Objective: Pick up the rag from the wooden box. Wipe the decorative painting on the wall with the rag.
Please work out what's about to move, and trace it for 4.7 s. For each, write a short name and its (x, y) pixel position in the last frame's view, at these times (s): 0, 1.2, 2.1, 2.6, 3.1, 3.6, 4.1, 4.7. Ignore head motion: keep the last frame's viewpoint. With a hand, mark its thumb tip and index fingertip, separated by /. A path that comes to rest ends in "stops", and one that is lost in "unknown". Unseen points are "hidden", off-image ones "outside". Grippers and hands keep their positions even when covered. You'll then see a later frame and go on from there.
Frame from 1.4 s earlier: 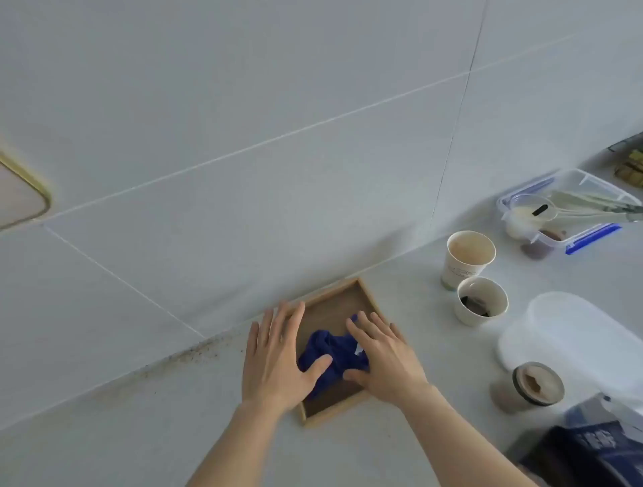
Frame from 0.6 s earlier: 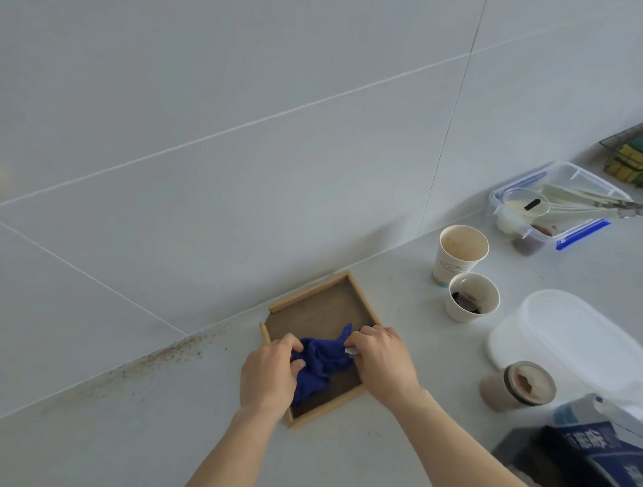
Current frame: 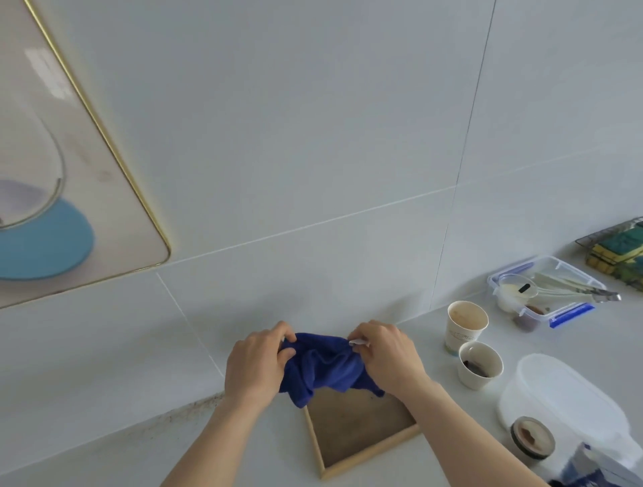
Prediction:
blue rag: (327, 367) (65, 294) (57, 269) (72, 122) (30, 104) (84, 131) (134, 189) (192, 227)
left hand: (289, 344)/(291, 337) outside (30, 238)/outside outside outside outside outside (5, 145)/outside
right hand: (363, 341)/(351, 341) (63, 232)/(34, 228) (38, 185)/outside (46, 140)/(48, 81) (1, 119)/outside (54, 141)/(20, 106) (120, 197)/(94, 182) (180, 234)/(165, 209)

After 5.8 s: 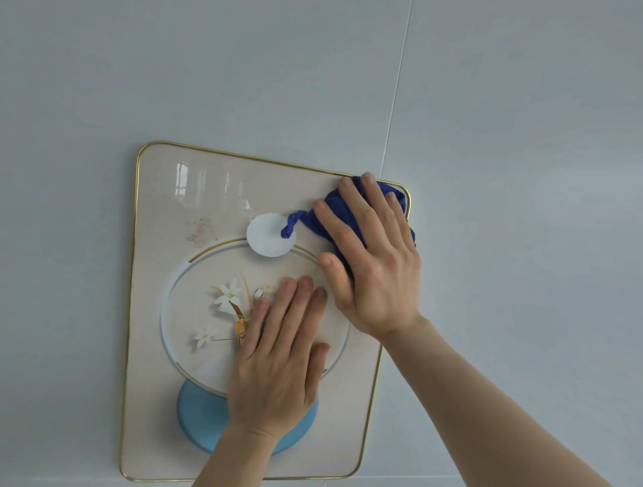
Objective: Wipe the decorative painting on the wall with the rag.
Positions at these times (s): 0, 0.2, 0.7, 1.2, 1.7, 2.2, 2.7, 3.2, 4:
blue rag: (357, 216) (360, 217) (371, 255) (388, 305) (402, 343) (436, 389) (243, 175) (219, 186) (239, 232)
left hand: (317, 337)/(312, 286) (316, 336)/(310, 287) (316, 335)/(310, 288) (317, 335)/(308, 286) (318, 336)/(310, 287) (317, 341)/(316, 297) (193, 263)/(138, 162) (203, 279)/(141, 175) (204, 296)/(142, 180)
right hand: (331, 235)/(328, 199) (340, 234)/(332, 204) (358, 272)/(344, 245) (387, 321)/(365, 300) (415, 364)/(377, 345) (434, 348)/(415, 327) (251, 171)/(239, 131) (201, 211)/(188, 184) (222, 264)/(207, 241)

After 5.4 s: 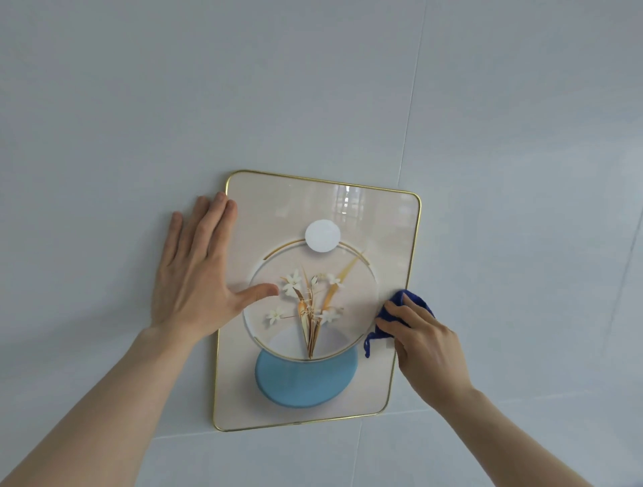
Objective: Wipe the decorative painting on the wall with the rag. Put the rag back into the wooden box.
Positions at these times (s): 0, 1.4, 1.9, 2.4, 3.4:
blue rag: (402, 311) (286, 428) (309, 462) outside outside
left hand: (278, 285)/(225, 203) (273, 369)/(276, 341) (274, 395)/(272, 385) (418, 435)/(413, 428) outside
right hand: (410, 342)/(385, 330) (376, 380)/(365, 378) (410, 387)/(397, 386) (524, 436)/(518, 441) outside

